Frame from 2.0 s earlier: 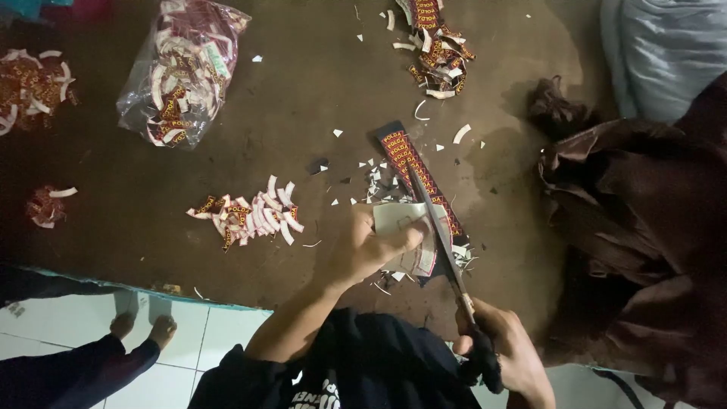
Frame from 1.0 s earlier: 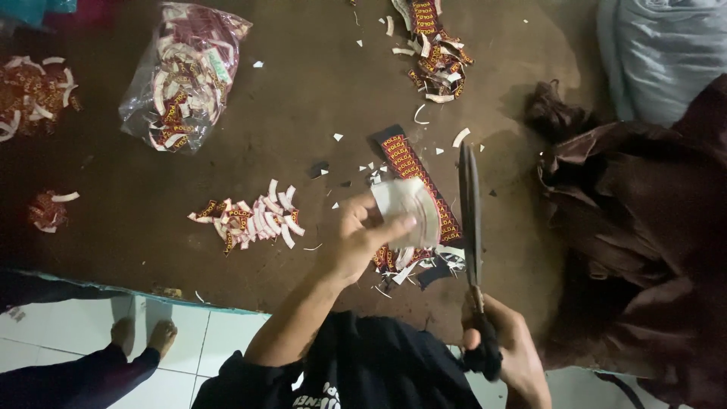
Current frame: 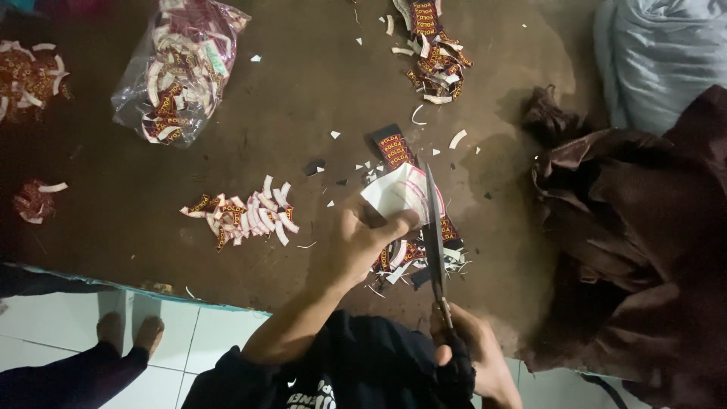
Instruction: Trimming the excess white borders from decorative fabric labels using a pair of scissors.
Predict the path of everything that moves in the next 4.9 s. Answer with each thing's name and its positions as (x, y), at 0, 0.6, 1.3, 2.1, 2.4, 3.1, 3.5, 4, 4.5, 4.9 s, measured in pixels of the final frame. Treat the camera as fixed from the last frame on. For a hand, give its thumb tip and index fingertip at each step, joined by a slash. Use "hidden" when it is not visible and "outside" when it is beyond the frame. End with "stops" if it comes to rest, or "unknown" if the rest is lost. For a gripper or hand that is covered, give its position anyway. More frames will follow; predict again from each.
white-backed fabric label sheet: (402, 195) (401, 196) (409, 204) (407, 206) (404, 212) (409, 223) (411, 227) (410, 227) (411, 229) (416, 235)
left hand: (416, 216)/(385, 242) (415, 214)/(408, 222) (421, 231)/(419, 217) (417, 234)/(419, 214) (409, 223)/(410, 210) (419, 232)/(418, 233) (413, 224)/(417, 220) (412, 228)/(420, 222) (413, 229)/(403, 239) (419, 233)/(423, 232)
right hand: (441, 348)/(443, 342) (437, 341)/(447, 343) (435, 338)/(454, 341) (441, 333)/(456, 340) (441, 339)/(457, 345) (443, 339)/(464, 340) (457, 348)/(463, 343) (447, 344)/(457, 347) (448, 341)/(460, 345) (446, 342)/(461, 340)

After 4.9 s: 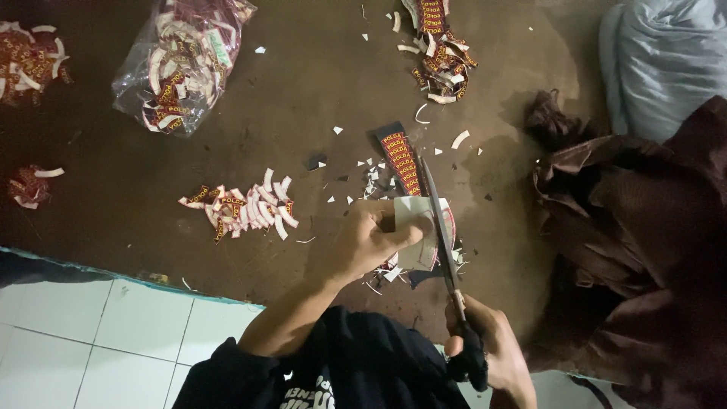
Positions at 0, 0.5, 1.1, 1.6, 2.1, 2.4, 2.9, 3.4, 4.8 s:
large black-handled scissors: (452, 278) (450, 278) (452, 278) (455, 277) (472, 264) (464, 267) (456, 275) (439, 278) (444, 273)
white-backed fabric label sheet: (421, 232) (422, 234) (420, 235) (419, 235) (413, 216) (410, 207) (399, 176) (401, 192) (404, 192)
left hand: (425, 229)/(427, 229) (423, 230)/(422, 236) (422, 230)/(434, 222) (421, 226)/(422, 233) (410, 212)/(412, 204) (402, 205)/(409, 177) (401, 194)/(404, 181) (408, 214)/(409, 198) (412, 215)/(411, 196)
right hand: (448, 339)/(461, 338) (451, 344)/(462, 339) (443, 333)/(459, 337) (443, 333)/(464, 336) (456, 312)/(470, 329) (447, 323)/(466, 331) (453, 339)/(453, 334) (436, 344)/(448, 339) (436, 332)/(461, 337)

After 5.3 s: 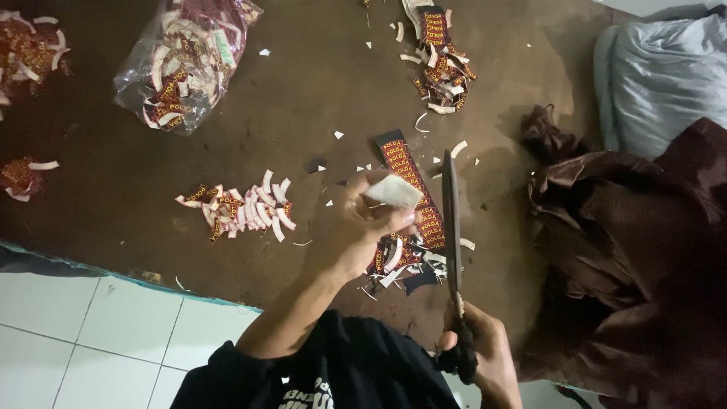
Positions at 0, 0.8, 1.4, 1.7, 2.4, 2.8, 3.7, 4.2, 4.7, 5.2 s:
large black-handled scissors: (456, 276) (435, 282) (434, 280) (433, 276) (436, 271) (438, 277) (445, 271) stops
white-backed fabric label sheet: (395, 192) (432, 191) (432, 192) (434, 192) (429, 196) (432, 203) (441, 213) (440, 219) (437, 233) (440, 236)
left hand: (409, 214)/(401, 180) (405, 212)/(372, 204) (411, 211)/(366, 207) (409, 220)/(371, 211) (410, 212)/(408, 200) (416, 216)/(423, 222) (427, 224)/(432, 222) (430, 228)/(441, 227) (426, 220)/(429, 224) (423, 221)/(434, 212)
right hand: (441, 328)/(455, 341) (438, 350)/(443, 340) (429, 343)/(440, 341) (427, 340)/(437, 335) (424, 325)/(440, 328) (434, 340)/(441, 335) (442, 334)/(446, 326) (430, 323)/(441, 324) (434, 333)/(441, 327) (428, 324)/(451, 326)

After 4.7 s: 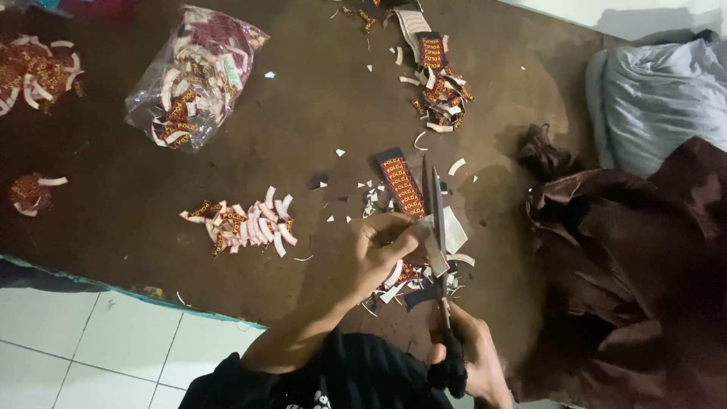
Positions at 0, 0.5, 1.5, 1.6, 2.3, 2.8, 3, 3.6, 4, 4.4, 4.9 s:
large black-handled scissors: (443, 286) (447, 285) (442, 303) (442, 303) (442, 297) (441, 298) (441, 299) (459, 282) (458, 289) (466, 291) (478, 320)
white-backed fabric label sheet: (434, 247) (437, 250) (415, 223) (418, 225) (421, 230) (419, 231) (418, 233) (406, 223) (398, 222) (362, 219) (288, 206)
left hand: (423, 234)/(426, 238) (421, 235)/(431, 227) (409, 226)/(418, 214) (410, 226)/(418, 219) (418, 235)/(422, 234) (416, 237)/(419, 234) (412, 237)/(418, 233) (404, 229)/(401, 204) (403, 245)/(402, 210) (364, 246)/(363, 208) (296, 221)/(288, 199)
right hand: (432, 347)/(439, 341) (427, 338)/(449, 341) (441, 365)/(446, 362) (439, 363)/(449, 362) (437, 353)/(450, 358) (438, 356)/(447, 357) (434, 351)/(451, 359) (443, 328)/(458, 347) (443, 330)/(456, 346) (452, 331)/(453, 342) (465, 337)/(457, 344)

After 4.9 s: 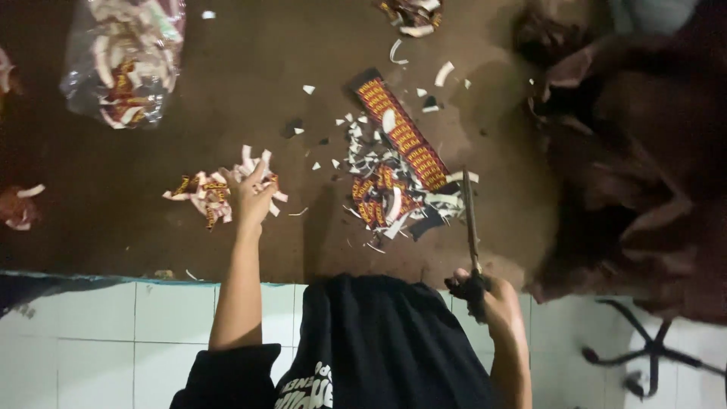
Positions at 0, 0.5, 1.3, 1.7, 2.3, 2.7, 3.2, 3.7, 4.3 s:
large black-handled scissors: (474, 252) (517, 292) (543, 287) (506, 276) (423, 314) (394, 322) (397, 322) (405, 318) (425, 300)
curved white fabric label: (462, 176) (462, 176) (485, 186) (427, 229) (375, 275) (346, 295) (349, 296) (351, 294) (353, 254)
left hand: (274, 183)/(261, 161) (465, 182)/(473, 176) (484, 186)/(482, 184) (433, 216)/(433, 206) (382, 265)/(387, 258) (355, 279)/(363, 278) (361, 276)/(368, 273) (368, 273)/(372, 283) (348, 251)/(354, 244)
right hand: (460, 271)/(455, 279) (503, 321)/(494, 321) (521, 319)/(515, 324) (525, 335)/(491, 320) (433, 372)/(412, 349) (403, 388)/(408, 370) (400, 385)/(407, 370) (402, 373)/(420, 367) (414, 353)/(426, 359)

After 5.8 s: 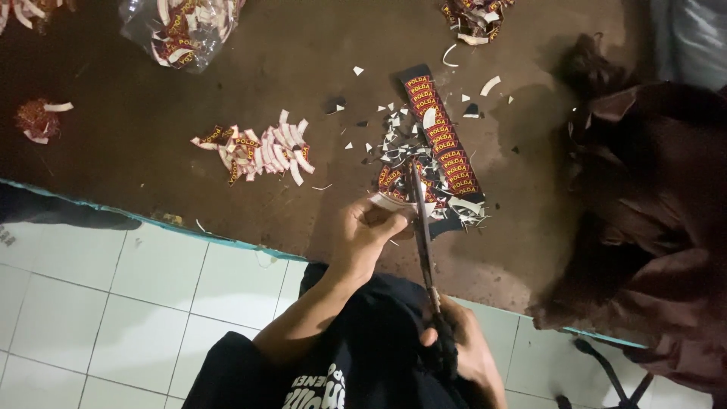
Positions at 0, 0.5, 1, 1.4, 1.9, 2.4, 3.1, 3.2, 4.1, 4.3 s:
large black-handled scissors: (428, 276) (445, 269) (444, 282) (437, 296) (432, 273) (430, 260) (434, 254) (434, 255) (458, 268) (430, 275)
curved white fabric label: (392, 204) (395, 195) (400, 188) (390, 189) (397, 192) (396, 184) (405, 184) (406, 186) (390, 175) (389, 172)
left hand: (406, 217)/(406, 205) (414, 208)/(414, 199) (409, 204)/(421, 199) (409, 201)/(408, 199) (414, 203)/(413, 199) (416, 197)/(416, 194) (422, 196)/(422, 194) (422, 193)/(426, 191) (395, 186)/(407, 192) (397, 193)/(399, 186)
right hand: (426, 330)/(436, 327) (431, 315)/(437, 326) (455, 349)/(442, 339) (447, 359)/(412, 333) (438, 336)/(430, 327) (434, 327)/(427, 317) (440, 321)/(443, 318) (437, 322)/(435, 317) (451, 326)/(442, 313) (436, 334)/(423, 319)

